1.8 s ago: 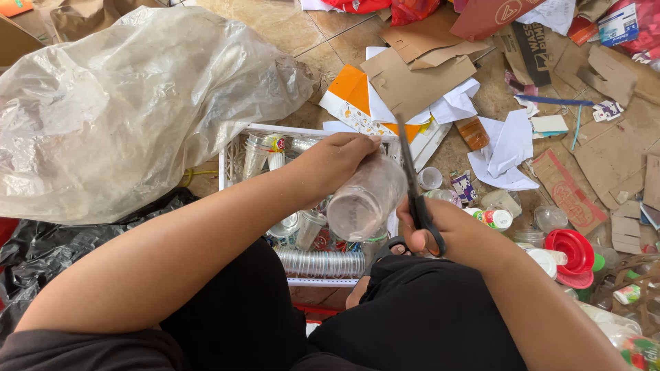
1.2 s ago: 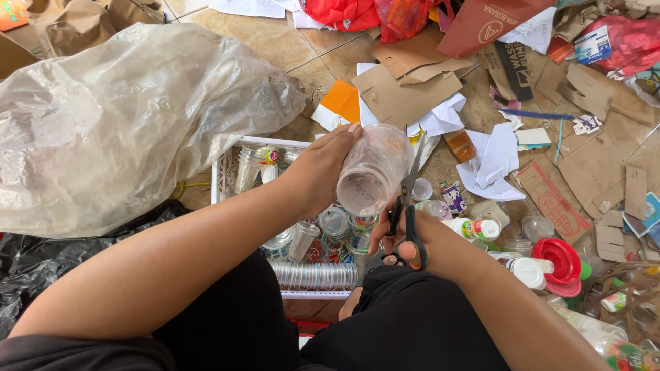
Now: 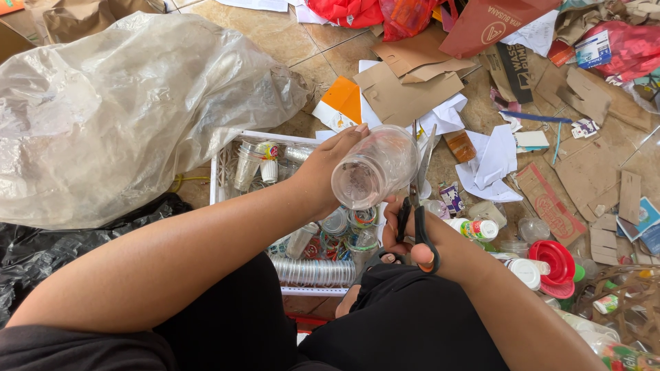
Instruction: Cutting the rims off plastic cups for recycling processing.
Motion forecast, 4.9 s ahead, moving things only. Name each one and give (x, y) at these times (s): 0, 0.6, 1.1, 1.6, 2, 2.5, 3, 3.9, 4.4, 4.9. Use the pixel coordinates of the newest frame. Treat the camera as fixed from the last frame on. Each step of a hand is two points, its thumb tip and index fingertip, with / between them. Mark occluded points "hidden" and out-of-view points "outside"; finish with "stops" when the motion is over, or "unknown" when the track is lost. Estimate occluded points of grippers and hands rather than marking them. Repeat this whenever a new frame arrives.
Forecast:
black and orange scissors: (417, 194) (417, 195) (415, 193) (413, 190) (411, 188) (432, 180) (413, 188) (406, 192) (405, 186) (413, 187)
left hand: (363, 186)/(370, 130) (371, 149)/(380, 135) (356, 119)/(373, 122) (364, 161)/(370, 131) (353, 123)/(372, 126) (370, 182)/(371, 135) (358, 121)/(369, 130) (360, 136)/(375, 134) (354, 152)/(369, 133) (370, 181)/(380, 148)
right hand: (410, 266)/(383, 241) (418, 269)/(391, 243) (408, 260)/(392, 234) (406, 255)/(390, 228) (404, 249)/(397, 227) (420, 235)/(398, 208) (405, 236)/(391, 232) (381, 230)/(392, 221) (386, 235)/(387, 217) (393, 239)/(386, 215)

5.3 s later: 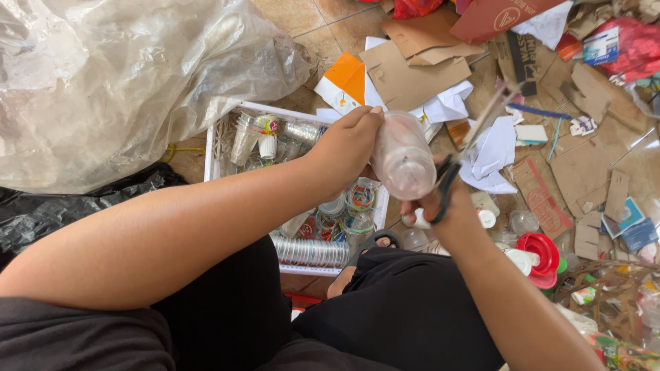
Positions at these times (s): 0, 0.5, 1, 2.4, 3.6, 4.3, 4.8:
black and orange scissors: (459, 160) (462, 146) (456, 160) (427, 190) (428, 195) (425, 204) (444, 191)
tall clear plastic cup: (401, 155) (405, 169) (408, 162) (392, 138) (404, 134) (412, 110) (436, 136)
left hand: (380, 103)/(388, 112) (406, 127)/(392, 132) (427, 185)/(410, 137) (422, 122)/(443, 117) (412, 121)/(437, 106) (427, 100)/(449, 82) (450, 139)/(471, 107)
right hand: (414, 179)/(407, 195) (431, 167)/(425, 152) (406, 195)/(406, 162) (432, 235)/(402, 224) (444, 234)/(400, 235) (422, 244)/(406, 247) (443, 225)/(411, 238)

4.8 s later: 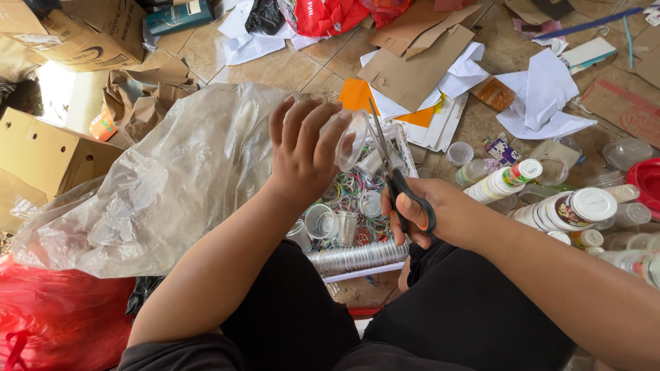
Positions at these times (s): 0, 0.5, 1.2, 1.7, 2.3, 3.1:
black and orange scissors: (393, 170) (386, 171) (385, 169) (385, 176) (396, 163) (373, 165)
left hand: (352, 133)/(348, 108) (357, 141)/(350, 114) (354, 140)/(348, 115) (351, 141)/(345, 110) (351, 133)/(326, 97) (358, 148)/(323, 106)
right hand: (398, 197)/(390, 218) (395, 195)/(386, 216) (389, 195)/(387, 217) (383, 204)/(390, 221) (387, 190)/(392, 200) (365, 195)/(363, 201)

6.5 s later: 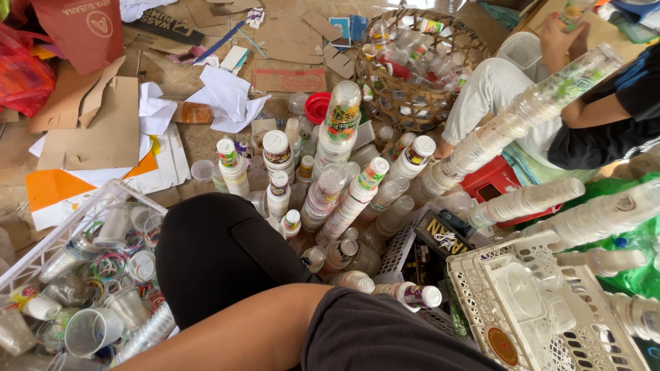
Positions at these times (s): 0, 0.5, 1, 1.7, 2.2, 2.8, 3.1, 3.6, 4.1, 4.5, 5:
black and orange scissors: hidden (148, 244) (106, 236) (152, 273) (145, 283) (141, 286) (129, 285) (52, 256) (132, 247) (184, 241) (51, 342)
tall clear plastic cup: hidden outside (35, 303) outside outside outside outside (23, 253) (154, 213) (284, 195) (280, 231)
right hand: outside (157, 285)/(158, 255) (142, 260)/(147, 246) (192, 296)/(188, 267) (171, 302)/(184, 279) (167, 305)/(183, 281) (150, 312)/(168, 281) (92, 294)/(92, 257) (201, 244)/(181, 200) (291, 194)/(295, 181) (269, 239)/(281, 212)

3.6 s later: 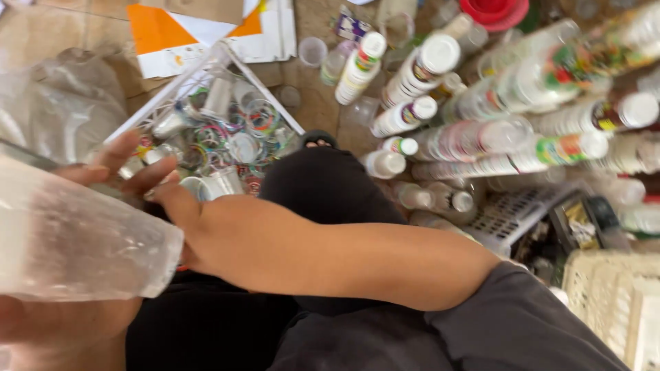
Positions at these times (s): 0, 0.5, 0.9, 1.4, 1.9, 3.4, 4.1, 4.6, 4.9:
black and orange scissors: (129, 194) (226, 202) (291, 207) (137, 234) (74, 245) (174, 176) (163, 176) (239, 131) (263, 117)
tall clear plastic cup: (88, 237) (263, 175) (404, 135) (367, 161) hidden hidden hidden hidden hidden
left hand: outside/(113, 180) (293, 221)/(258, 141) (290, 128)/(285, 94) unknown
right hand: (179, 252)/(176, 197) (325, 241)/(298, 152) (416, 138)/(424, 117) (353, 168)/(373, 137) (336, 173)/(354, 160) (194, 194)/(192, 151) (183, 196)/(195, 172) (192, 160)/(196, 146) unknown

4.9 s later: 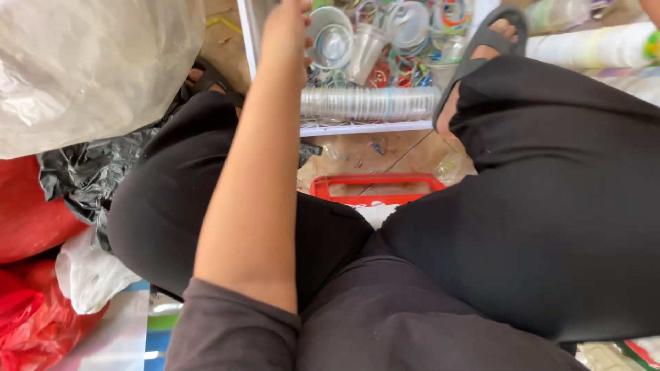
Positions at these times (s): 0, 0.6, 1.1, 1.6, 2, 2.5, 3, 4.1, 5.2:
black and orange scissors: (552, 13) (533, 21) outside outside outside (345, 17) (363, 66) (377, 64) (387, 46)
clear plastic cup with blue-printed rim: (332, 47) (295, 47) outside (288, 14) outside (222, 14) (223, 13) (242, 6) (237, 17)
left hand: outside/(313, 8) (290, 61)/(281, 56) (300, 27)/(287, 30) (303, 31)/(281, 39) (304, 27)/outside outside outside outside (271, 7)/outside

